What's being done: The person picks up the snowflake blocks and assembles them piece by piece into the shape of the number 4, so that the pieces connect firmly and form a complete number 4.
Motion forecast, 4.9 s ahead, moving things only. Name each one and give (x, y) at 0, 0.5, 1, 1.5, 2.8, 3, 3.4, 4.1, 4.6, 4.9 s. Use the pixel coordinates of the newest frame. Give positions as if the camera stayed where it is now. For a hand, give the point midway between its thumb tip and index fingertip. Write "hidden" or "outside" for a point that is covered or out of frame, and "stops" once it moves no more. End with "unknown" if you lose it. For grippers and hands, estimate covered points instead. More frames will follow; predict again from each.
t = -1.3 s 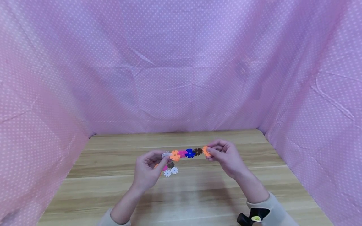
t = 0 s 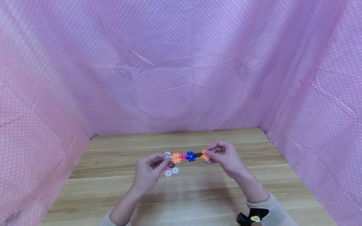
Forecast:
multicolored snowflake block chain: (184, 157) (185, 157) (184, 155) (179, 158) (165, 156) (167, 158) stops
orange snowflake block: (206, 154) (205, 155) (205, 154) (199, 156) (188, 154) (190, 156) stops
orange snowflake block: (177, 159) (177, 159) (177, 159) (177, 159) (177, 159) hidden hidden hidden (187, 151) (193, 147)
left hand: (169, 161) (170, 161) (170, 160) (181, 163) (167, 160) (168, 162) stops
right hand: (205, 154) (205, 154) (204, 153) (198, 155) (180, 160) (173, 163) (173, 163) (176, 164) (184, 154) (190, 149)

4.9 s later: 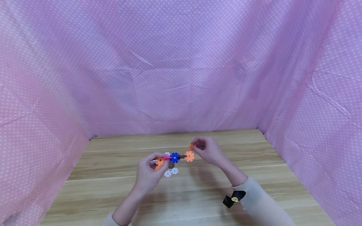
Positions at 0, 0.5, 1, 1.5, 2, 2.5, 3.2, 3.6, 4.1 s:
orange snowflake block: (192, 147) (199, 148) (199, 153) (198, 154) (197, 154) (196, 154) (195, 157) stops
right hand: (189, 149) (198, 150) (200, 156) (198, 158) (197, 158) (195, 157) (195, 161) stops

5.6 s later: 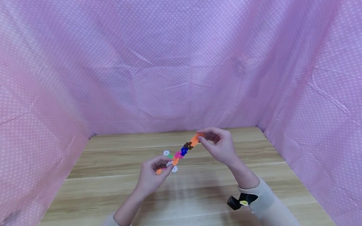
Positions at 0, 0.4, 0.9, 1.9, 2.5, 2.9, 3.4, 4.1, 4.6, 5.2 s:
multicolored snowflake block chain: (179, 156) (173, 153) (165, 147) (172, 144) (177, 143) (179, 145) (181, 148) (182, 149) stops
orange snowflake block: (194, 141) (186, 136) (174, 128) (186, 127) (194, 127) (195, 128) (199, 131) (202, 133) (202, 135) (201, 137)
orange snowflake block: (199, 136) (191, 131) (177, 121) (191, 121) (200, 123) (201, 124) (205, 126) (208, 129) (208, 131) (208, 132)
white snowflake block: (174, 169) (174, 169) (174, 169) (180, 165) (184, 151) (179, 155) (179, 158) (179, 159) (178, 159) (176, 160)
left hand: (171, 166) (166, 162) (160, 159) (162, 156) (165, 154) (167, 155) (169, 158) (170, 158) (170, 160) (169, 161)
right hand: (197, 137) (194, 135) (179, 154) (176, 168) (182, 153) (178, 158) (179, 161) stops

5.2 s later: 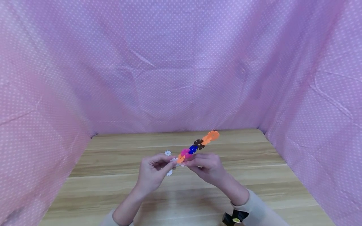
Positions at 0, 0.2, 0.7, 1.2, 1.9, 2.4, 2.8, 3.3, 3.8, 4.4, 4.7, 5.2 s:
brown snowflake block: (174, 167) (174, 167) (174, 167) (174, 167) (174, 167) (180, 170) (183, 173) (187, 168) (192, 155) (191, 161) stops
right hand: (184, 167) (185, 167) (186, 168) (189, 168) (175, 169) (172, 173) (177, 173) (183, 171) (190, 156) (189, 162) stops

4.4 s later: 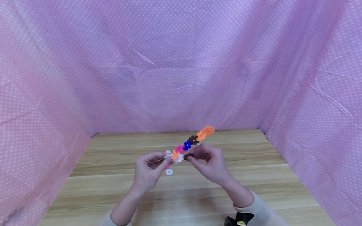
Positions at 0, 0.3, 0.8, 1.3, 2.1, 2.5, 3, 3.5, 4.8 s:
multicolored snowflake block chain: (180, 149) (183, 150) (183, 152) (185, 154) (186, 156) (184, 155) (182, 151) stops
orange snowflake block: (201, 135) (203, 136) (204, 140) (207, 142) (209, 146) (205, 142) (202, 136) (201, 135) (203, 137)
orange snowflake block: (209, 131) (211, 131) (212, 136) (215, 139) (218, 142) (212, 138) (209, 132) (208, 130) (211, 133)
white snowflake block: (179, 158) (181, 159) (181, 161) (183, 163) (184, 165) (184, 164) (181, 160) stops
white snowflake block: (169, 171) (169, 171) (169, 171) (169, 171) (169, 171) (169, 171) (169, 171) (169, 171) (176, 180)
left hand: (168, 160) (170, 161) (171, 162) (173, 164) (174, 166) (174, 165) (172, 162) stops
right hand: (187, 159) (186, 160) (187, 162) (190, 163) (189, 165) (189, 164) (185, 165) (176, 172) (172, 182)

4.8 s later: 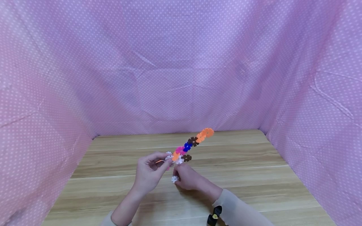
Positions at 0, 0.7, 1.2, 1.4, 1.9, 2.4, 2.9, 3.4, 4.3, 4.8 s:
orange snowflake block: (201, 137) (201, 136) (200, 136) (200, 136) (201, 138) (202, 140) (204, 142) stops
orange snowflake block: (208, 132) (208, 132) (207, 132) (207, 132) (207, 133) (210, 136) (211, 138) (211, 141) (212, 142) (210, 140)
white snowflake block: (175, 180) (181, 171) (186, 164) (188, 163) (193, 163) (198, 159) (196, 159) stops
right hand: (171, 181) (179, 172) (184, 164) (186, 164) (191, 162) (197, 157) (195, 157) (195, 159) (194, 159) (196, 156)

